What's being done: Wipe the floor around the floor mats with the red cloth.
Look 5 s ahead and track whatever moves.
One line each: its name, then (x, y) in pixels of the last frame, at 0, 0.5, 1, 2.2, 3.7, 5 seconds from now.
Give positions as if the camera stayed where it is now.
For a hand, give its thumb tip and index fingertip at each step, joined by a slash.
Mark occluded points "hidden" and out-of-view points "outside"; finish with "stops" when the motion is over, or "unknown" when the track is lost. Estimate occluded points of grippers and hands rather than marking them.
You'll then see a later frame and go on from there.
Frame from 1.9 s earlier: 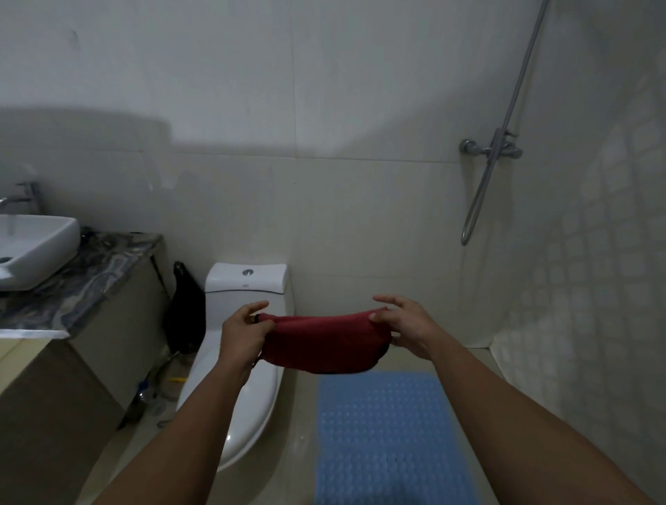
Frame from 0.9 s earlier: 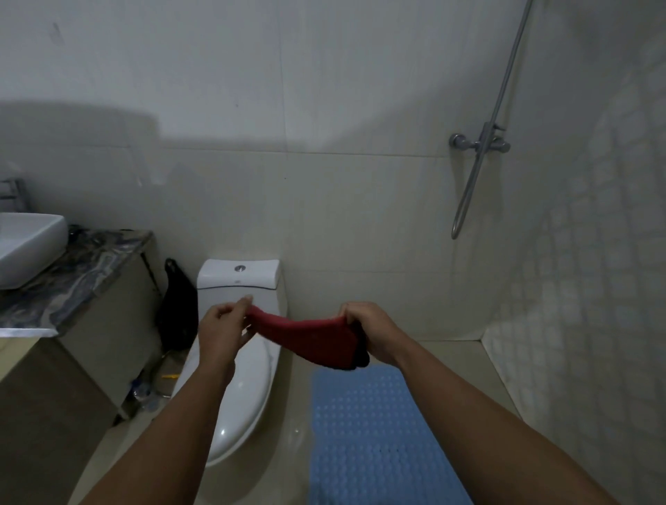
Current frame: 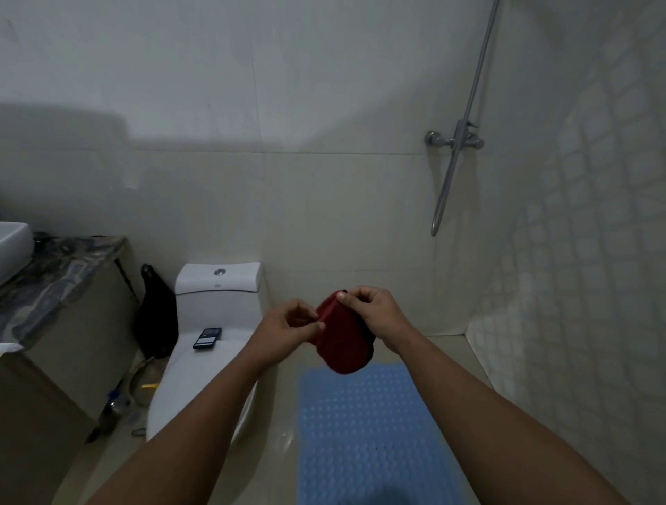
red cloth with black trim: (344, 335) (380, 340) (362, 410) outside (286, 405) (355, 360)
left hand: (320, 326)/(314, 320) (354, 331)/(341, 330) (331, 416)/(321, 410) outside (322, 440)/(314, 427) (320, 420)/(308, 416)
right hand: (337, 295)/(341, 304) (389, 305)/(391, 318) (362, 411)/(358, 410) outside (282, 417)/(283, 405) (351, 369)/(359, 365)

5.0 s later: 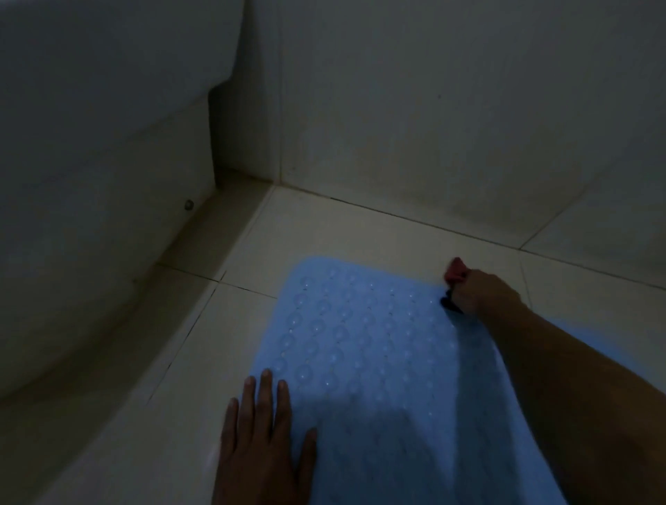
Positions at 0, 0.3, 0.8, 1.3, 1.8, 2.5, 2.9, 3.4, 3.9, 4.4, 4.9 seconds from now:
red cloth with black trim: (457, 278) (378, 255) (474, 285) (475, 285) (478, 280) outside outside outside outside outside outside
left hand: (309, 427)/(277, 389) (309, 427)/(279, 385) (310, 433)/(279, 384) (316, 434)/(296, 389) (481, 454)/(453, 395) (487, 461)/(456, 398) (491, 457)/(457, 395) (493, 457)/(455, 394) outside outside outside
right hand: (439, 298)/(463, 296) (360, 273)/(362, 263) (465, 300)/(469, 300) (457, 302)/(461, 283) (466, 310)/(464, 288) outside outside outside outside outside outside

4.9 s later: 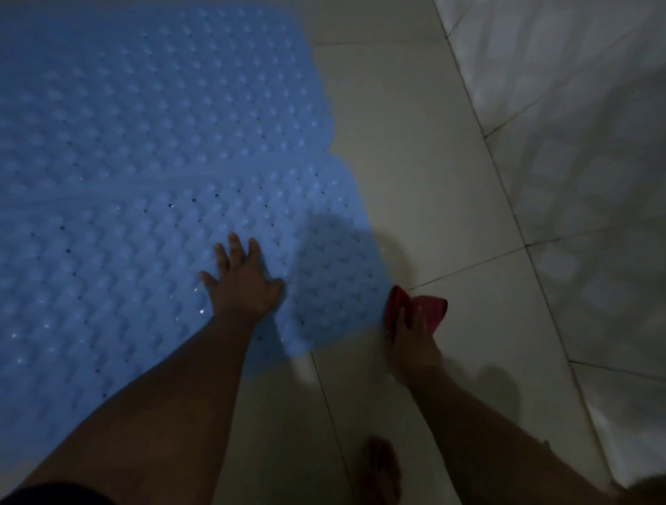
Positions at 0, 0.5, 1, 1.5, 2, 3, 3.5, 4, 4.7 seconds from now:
red cloth with black trim: (415, 310) (266, 396) (197, 414) (38, 487) outside outside outside outside (6, 277)
left hand: (282, 280)/(251, 240) (196, 344)/(135, 338) (121, 388)/(93, 373) outside outside (48, 455)/(57, 423) (86, 449)/(90, 422) outside outside
right hand: (390, 332)/(405, 305) (257, 451)/(254, 405) (209, 484)/(195, 444) outside/(51, 496) outside outside outside outside outside

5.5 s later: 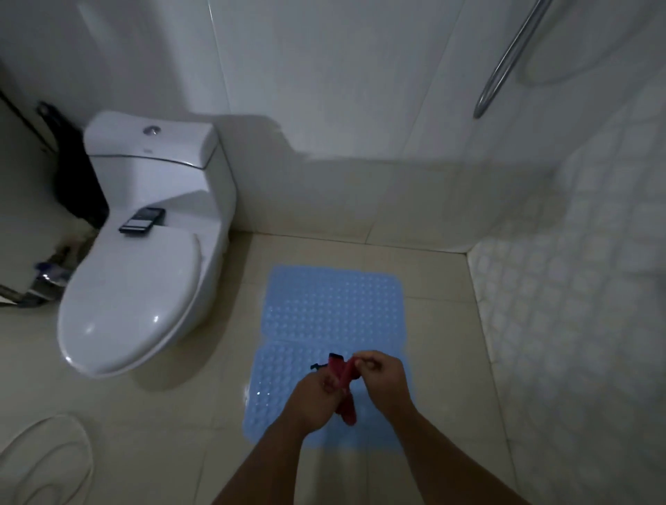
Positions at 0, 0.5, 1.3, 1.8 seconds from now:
red cloth with black trim: (342, 383) (374, 348) (17, 254) hidden
left hand: (343, 399)/(344, 398) (349, 314)/(358, 286) outside unknown
right hand: (362, 369)/(352, 366) (377, 288)/(358, 276) outside unknown

